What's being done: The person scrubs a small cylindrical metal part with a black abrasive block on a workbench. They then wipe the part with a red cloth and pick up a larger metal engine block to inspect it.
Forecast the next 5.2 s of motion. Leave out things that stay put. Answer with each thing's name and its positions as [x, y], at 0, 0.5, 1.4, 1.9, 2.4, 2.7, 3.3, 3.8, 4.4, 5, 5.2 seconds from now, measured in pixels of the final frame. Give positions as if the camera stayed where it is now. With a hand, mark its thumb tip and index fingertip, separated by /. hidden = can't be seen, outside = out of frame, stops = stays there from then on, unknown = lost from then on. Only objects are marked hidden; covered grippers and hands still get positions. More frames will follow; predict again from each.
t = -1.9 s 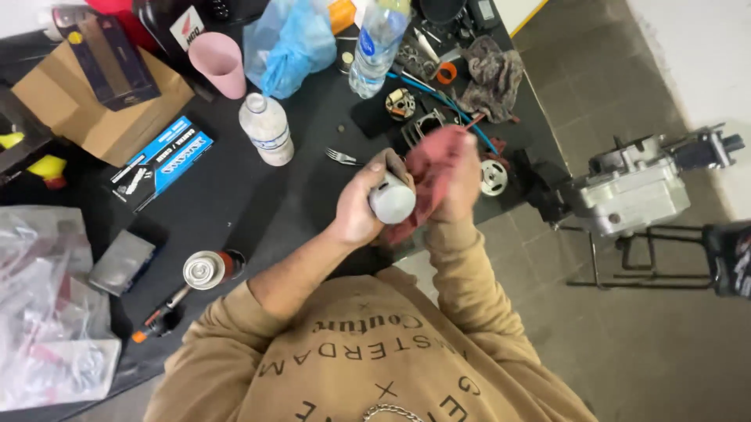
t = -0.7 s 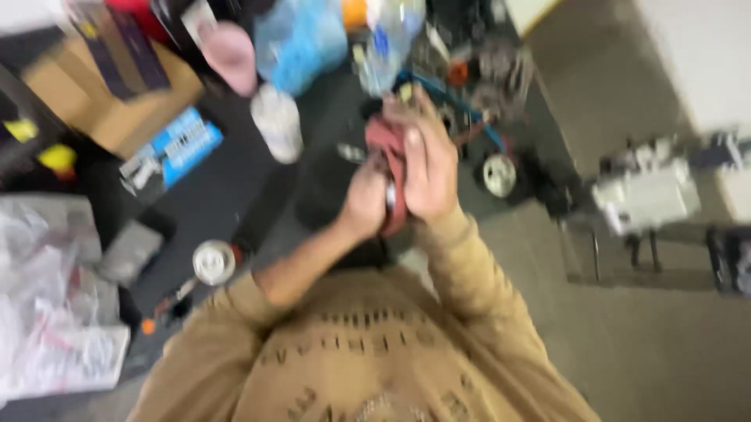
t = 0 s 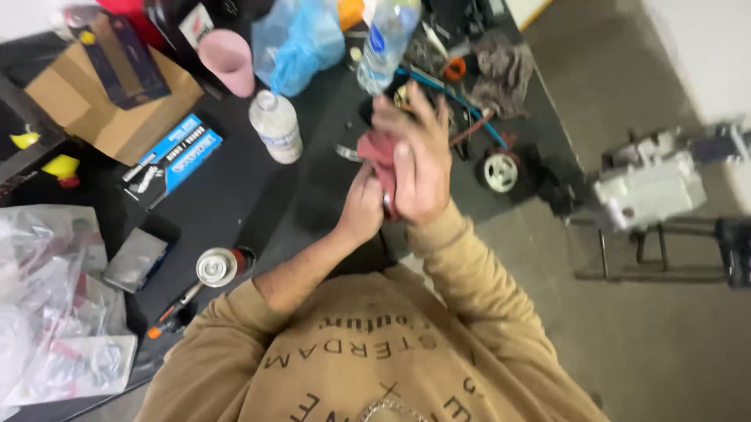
small silver piston: [386, 200] [374, 197] [349, 190] [349, 176] [339, 186] [326, 179] [341, 208] [385, 291] [389, 297] [404, 325] [472, 347]
red cloth: [379, 158] [372, 156] [482, 201] [586, 127] [565, 73] [484, 118] stops
small dark abrasive piece: hidden hidden [351, 159] [344, 149] [338, 154] [326, 152] [320, 209] [316, 247] [317, 255] [317, 257] [318, 263]
left hand: [374, 173]/[388, 151] [367, 170]/[385, 150] [334, 152]/[356, 172] [329, 152]/[350, 159] [315, 147]/[346, 167] [298, 137]/[338, 167] [310, 166]/[343, 169] [304, 231]/[327, 237] [316, 241]/[329, 249] [322, 247]/[335, 253] [323, 250]/[334, 256]
right hand: [403, 147]/[381, 129] [394, 153]/[374, 133] [572, 175]/[535, 167] [704, 86]/[683, 76] outside [425, 137]/[428, 117] [339, 221]/[333, 191] [409, 311]/[374, 268] [381, 303]/[384, 293] [400, 322]/[392, 320] [465, 336]/[455, 341]

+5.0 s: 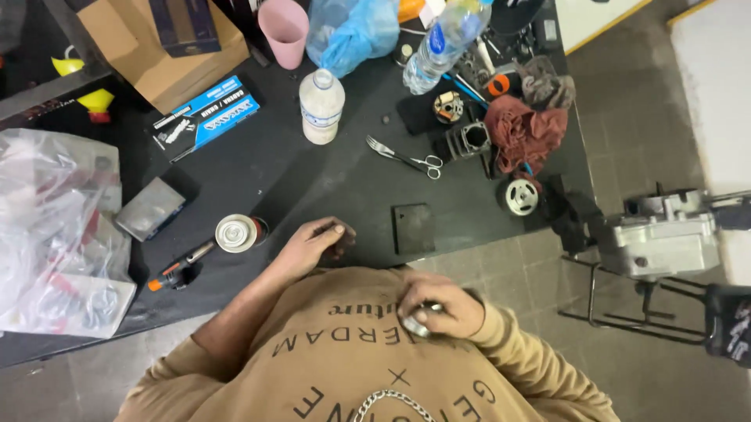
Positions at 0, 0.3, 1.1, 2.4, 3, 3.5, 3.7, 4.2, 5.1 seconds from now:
small silver piston: [419, 321] [483, 356] [390, 199] [387, 243] [390, 304] [433, 313] [423, 303] [466, 343] [493, 365]
small dark abrasive piece: [334, 238] [334, 244] hidden hidden [311, 256] [319, 254] [319, 257] [326, 255] [339, 249]
left hand: [342, 229]/[352, 238] [341, 232]/[350, 240] [386, 237]/[367, 190] [350, 276]/[344, 226] [330, 259]/[328, 248] [336, 263]/[334, 252] [336, 263]/[336, 252] [342, 263]/[341, 250] [353, 258]/[350, 246]
right hand: [416, 318]/[407, 314] [479, 344]/[465, 347] [409, 168]/[387, 172] [400, 260]/[380, 223] [390, 330]/[385, 289] [445, 322]/[427, 301] [436, 305]/[415, 286] [488, 349]/[450, 338] [498, 344]/[470, 357]

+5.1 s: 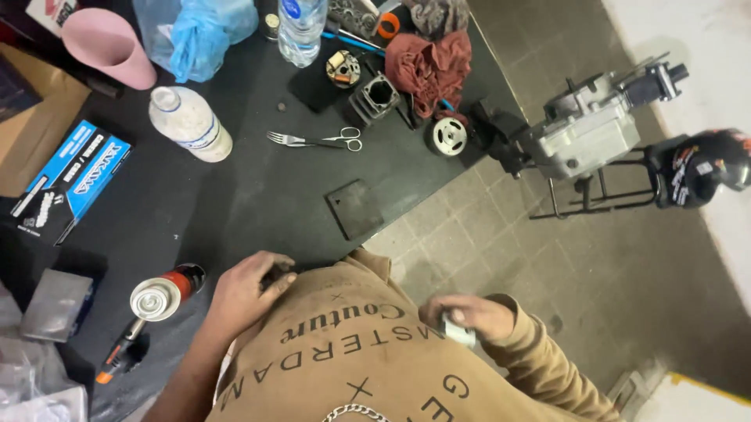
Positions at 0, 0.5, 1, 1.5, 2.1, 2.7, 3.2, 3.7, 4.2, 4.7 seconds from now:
small silver piston: [459, 331] [411, 298] [419, 301] [462, 273] [413, 166] [407, 158] stops
finned engine cylinder block: [374, 100] [374, 100] [374, 100] [374, 100] [374, 100] [374, 100] [373, 99] [337, 202] [311, 220] [353, 254]
small dark abrasive piece: [276, 274] [282, 275] [283, 276] [282, 277] [270, 284] hidden hidden hidden [407, 206] hidden
left hand: [294, 278]/[287, 266] [298, 279]/[292, 267] [298, 278]/[290, 268] [297, 280]/[293, 265] [285, 288]/[279, 266] [277, 284]/[275, 268] [277, 281]/[273, 269] [330, 244]/[301, 164] [245, 240]/[325, 188] [283, 294]/[363, 215]
right hand: [455, 312]/[437, 330] [412, 303]/[409, 286] [417, 310]/[410, 300] [489, 278]/[441, 276] [439, 166]/[411, 149] [402, 164]/[420, 147] [363, 106]/[387, 74] [349, 215]/[341, 157] [408, 199]/[399, 190] [402, 224]/[395, 216]

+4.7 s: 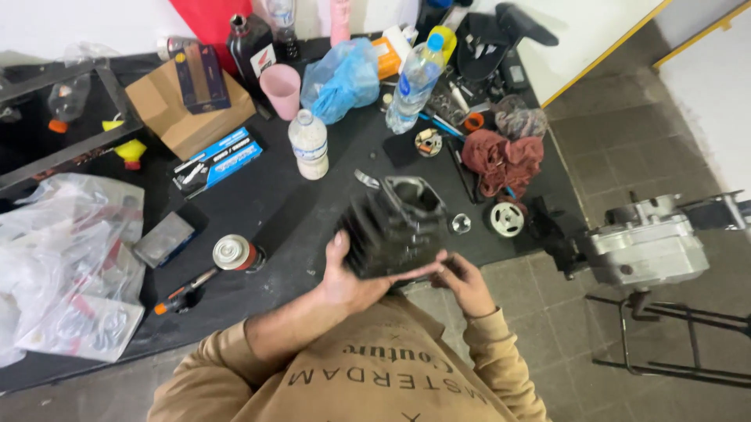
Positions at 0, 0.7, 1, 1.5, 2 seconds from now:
finned engine cylinder block: [393, 229] [519, 290] [598, 326] outside outside
left hand: [333, 236]/[410, 212] [400, 250]/[476, 258] [464, 256]/[537, 269] [570, 308]/[649, 319] [660, 364]/[750, 387]
right hand: [441, 268]/[437, 261] [465, 298]/[453, 276] [486, 312]/[485, 282] [514, 340]/[524, 312] [548, 376]/[541, 359]

